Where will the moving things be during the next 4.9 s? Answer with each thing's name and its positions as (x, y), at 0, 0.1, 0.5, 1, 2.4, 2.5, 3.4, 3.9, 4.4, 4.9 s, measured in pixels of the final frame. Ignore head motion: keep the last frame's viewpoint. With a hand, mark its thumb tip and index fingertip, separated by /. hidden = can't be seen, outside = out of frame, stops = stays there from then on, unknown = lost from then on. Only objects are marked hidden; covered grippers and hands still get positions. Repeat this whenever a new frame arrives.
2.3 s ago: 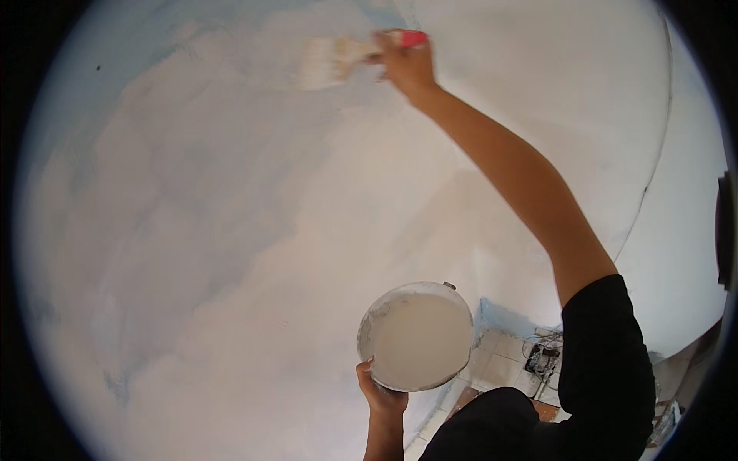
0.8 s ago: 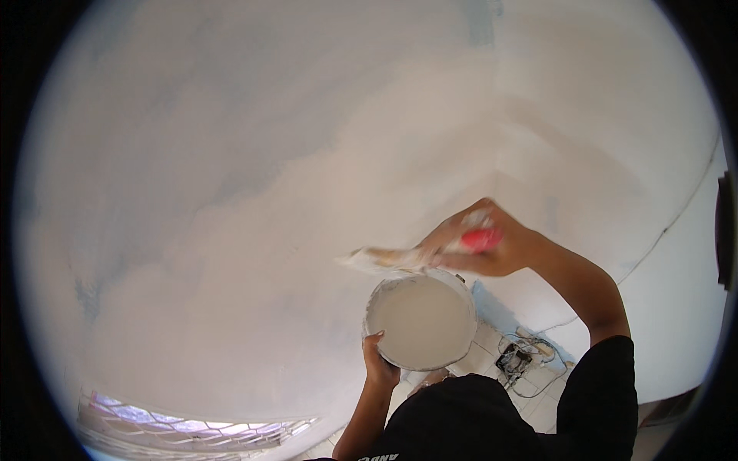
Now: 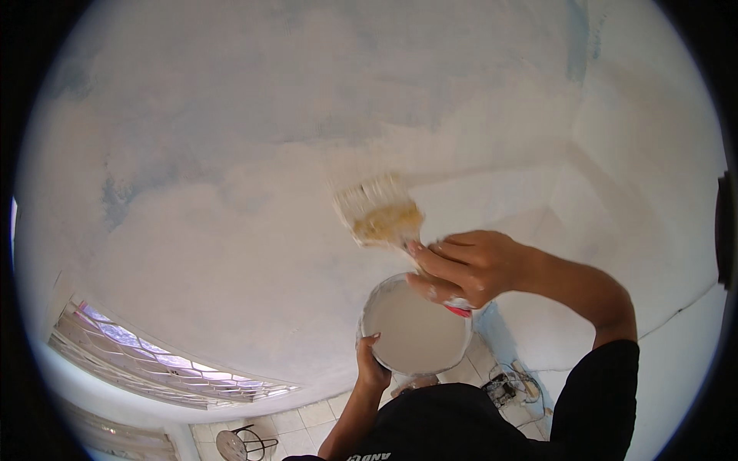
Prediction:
wide paintbrush with red-tipped handle: (398, 234) (413, 255) (431, 279) (433, 267) (451, 253) (451, 251) (240, 238) (203, 245) (115, 206) (100, 216)
small round paint bucket: (415, 325) (411, 323) (403, 318) (393, 319) (397, 318) (396, 317) (275, 356) (257, 363) (230, 348) (248, 364)
left hand: (376, 337)/(390, 321) (370, 336)/(384, 319) (364, 342)/(375, 321) (355, 349)/(367, 332) (359, 343)/(365, 319) (358, 343)/(364, 319) (280, 390)/(233, 382) (270, 396)/(213, 390) (168, 395)/(187, 355) (201, 410)/(211, 374)
right hand: (431, 277)/(416, 271) (445, 281)/(433, 273) (427, 279)/(430, 277) (440, 253)/(441, 257) (461, 225)/(462, 233) (459, 225)/(460, 233) (223, 192)/(239, 198) (180, 212)/(197, 209) (94, 160)/(115, 165) (66, 170)/(88, 157)

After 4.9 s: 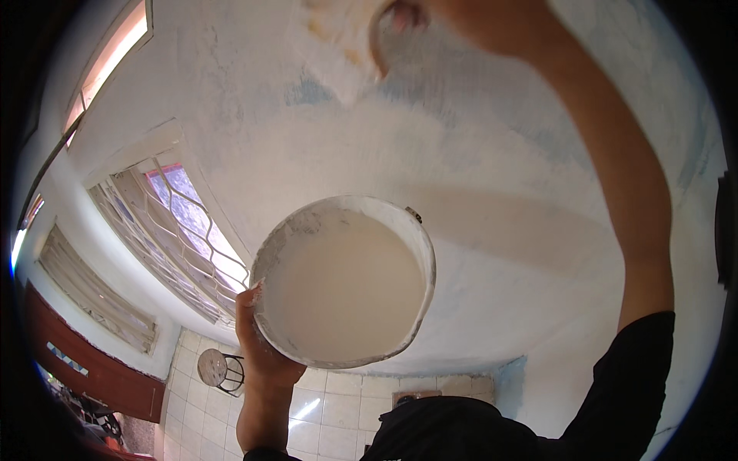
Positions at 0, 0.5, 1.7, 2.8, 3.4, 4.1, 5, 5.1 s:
wide paintbrush with red-tipped handle: (357, 21) hidden (364, 9) hidden hidden (488, 47) (502, 305) (516, 299)
small round paint bucket: (343, 281) (361, 296) (369, 307) (371, 303) (387, 303) (400, 317) (454, 333) (458, 330)
left hand: (255, 303)/(288, 273) (273, 313)/(314, 286) (275, 324)/(312, 299) (295, 317)/(330, 292) (307, 321)/(342, 292) (332, 331)/(361, 309) (411, 339)/(424, 325) (414, 336)/(427, 323)

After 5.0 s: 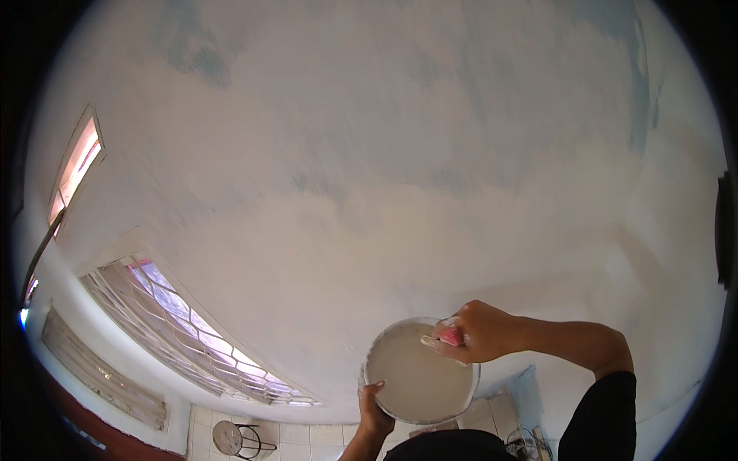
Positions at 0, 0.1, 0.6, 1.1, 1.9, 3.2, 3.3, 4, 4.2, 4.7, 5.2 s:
wide paintbrush with red-tipped handle: (444, 340) (455, 333) (478, 333) (508, 330) (547, 315) (560, 292) (558, 285) (607, 160) (550, 173) (498, 146) (494, 171)
small round paint bucket: (420, 370) (423, 367) (433, 361) (443, 362) (471, 350) (476, 348) (475, 348) (473, 346) (467, 349) stops
left hand: (376, 384)/(391, 367) (379, 381)/(393, 365) (390, 371)/(396, 361) (396, 361)/(415, 349) (423, 350)/(441, 332) (424, 350)/(443, 337) (423, 351)/(443, 338) (421, 351)/(441, 339) (417, 355)/(436, 344) stops
right hand: (440, 347)/(460, 344) (446, 333)/(469, 334) (477, 335)/(477, 329) (504, 329)/(506, 326) (560, 302)/(559, 313) (580, 270)/(576, 279) (583, 263)/(578, 271) (603, 164)/(605, 161) (538, 188)/(551, 175) (509, 158)/(512, 146) (490, 201)/(492, 178)

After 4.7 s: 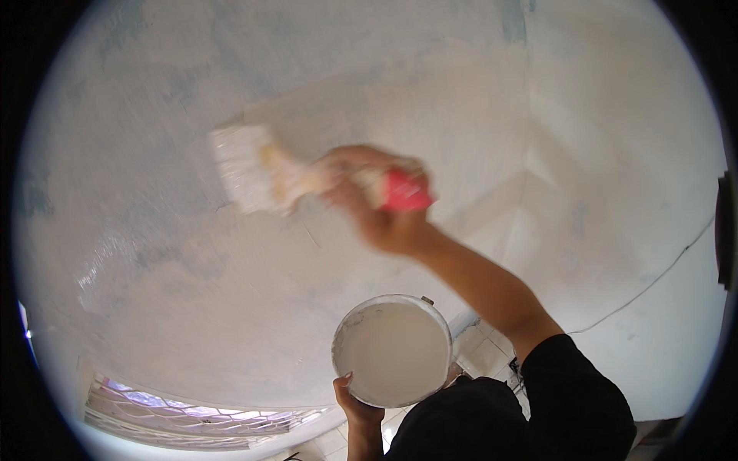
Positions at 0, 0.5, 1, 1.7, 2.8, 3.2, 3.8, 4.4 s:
wide paintbrush with red-tipped handle: (309, 177) (321, 202) (374, 166) (157, 284) (243, 225) (442, 212) (384, 278) (384, 283)
small round paint bucket: (392, 350) (390, 351) (390, 350) (390, 357) (378, 346) (380, 339) (372, 337) (357, 334)
left hand: (343, 376)/(361, 353) (343, 375)/(362, 351) (342, 375)/(359, 350) (341, 376)/(359, 351) (343, 381)/(352, 358) (341, 374)/(351, 350) (335, 378)/(344, 354) (327, 383)/(332, 357)
right hand: (330, 186)/(331, 166) (331, 237)/(317, 220) (398, 177)/(401, 161) (179, 315)/(163, 295) (261, 246)/(263, 233) (468, 198)/(460, 197) (388, 260)/(385, 263) (377, 274)/(380, 275)

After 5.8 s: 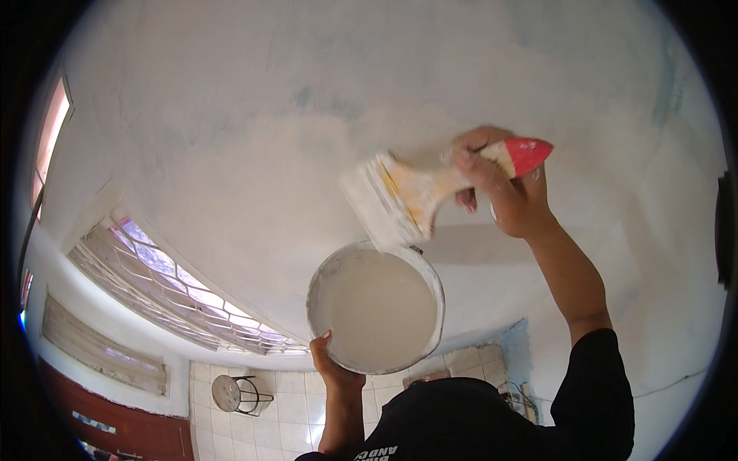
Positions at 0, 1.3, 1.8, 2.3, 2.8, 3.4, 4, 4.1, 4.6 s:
wide paintbrush with red-tipped handle: (431, 188) (579, 95) (202, 122) (606, 115) (346, 109) (565, 150) (583, 189) (595, 197) (430, 231)
small round paint bucket: (375, 308) (386, 313) (383, 320) (383, 312) (399, 312) (397, 311) (399, 312) (400, 310) (391, 309)
left hand: (324, 337)/(337, 313) (329, 335)/(351, 316) (326, 333)/(349, 312) (327, 328)/(351, 311) (340, 325)/(363, 309) (344, 327)/(356, 312) (355, 330)/(360, 313) (365, 333)/(354, 317) (348, 329)/(358, 310)
right hand: (459, 158)/(454, 159) (596, 103)/(599, 99) (201, 171)/(203, 129) (595, 117)/(600, 110) (356, 147)/(360, 105) (548, 171)/(560, 158) (582, 212)/(586, 207) (588, 209)/(589, 208) (438, 264)/(442, 242)

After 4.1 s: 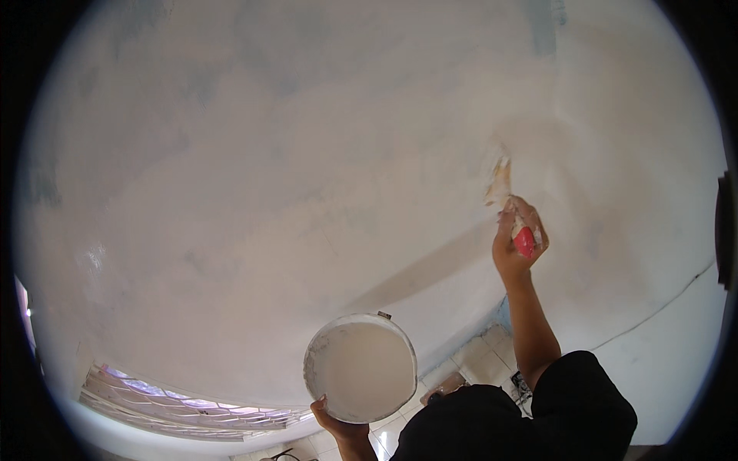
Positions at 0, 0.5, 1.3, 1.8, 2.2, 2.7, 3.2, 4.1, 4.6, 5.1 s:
wide paintbrush with red-tipped handle: (505, 198) (345, 305) (387, 362) (393, 374) (386, 379) (406, 374) (407, 382) (438, 362) (518, 172) hidden
small round paint bucket: (360, 368) (352, 370) (364, 374) (367, 377) (372, 369) (377, 366) (368, 375) (374, 359) (382, 358) (390, 367)
left hand: (336, 400)/(324, 387) (320, 403)/(325, 380) (318, 398)/(338, 372) (318, 390)/(339, 366) (321, 381)/(342, 355) (334, 382)/(351, 357) (322, 384)/(343, 364) (312, 364)/(342, 343) (323, 364)/(352, 346) (333, 379)/(357, 363)
right hand: (501, 213)/(502, 213) (365, 329)/(357, 313) (389, 364)/(384, 353) (386, 378)/(399, 372) (380, 385)/(393, 375) (404, 374)/(411, 370) (415, 375)/(419, 374) (473, 336)/(475, 345) (564, 146)/(553, 153) unknown

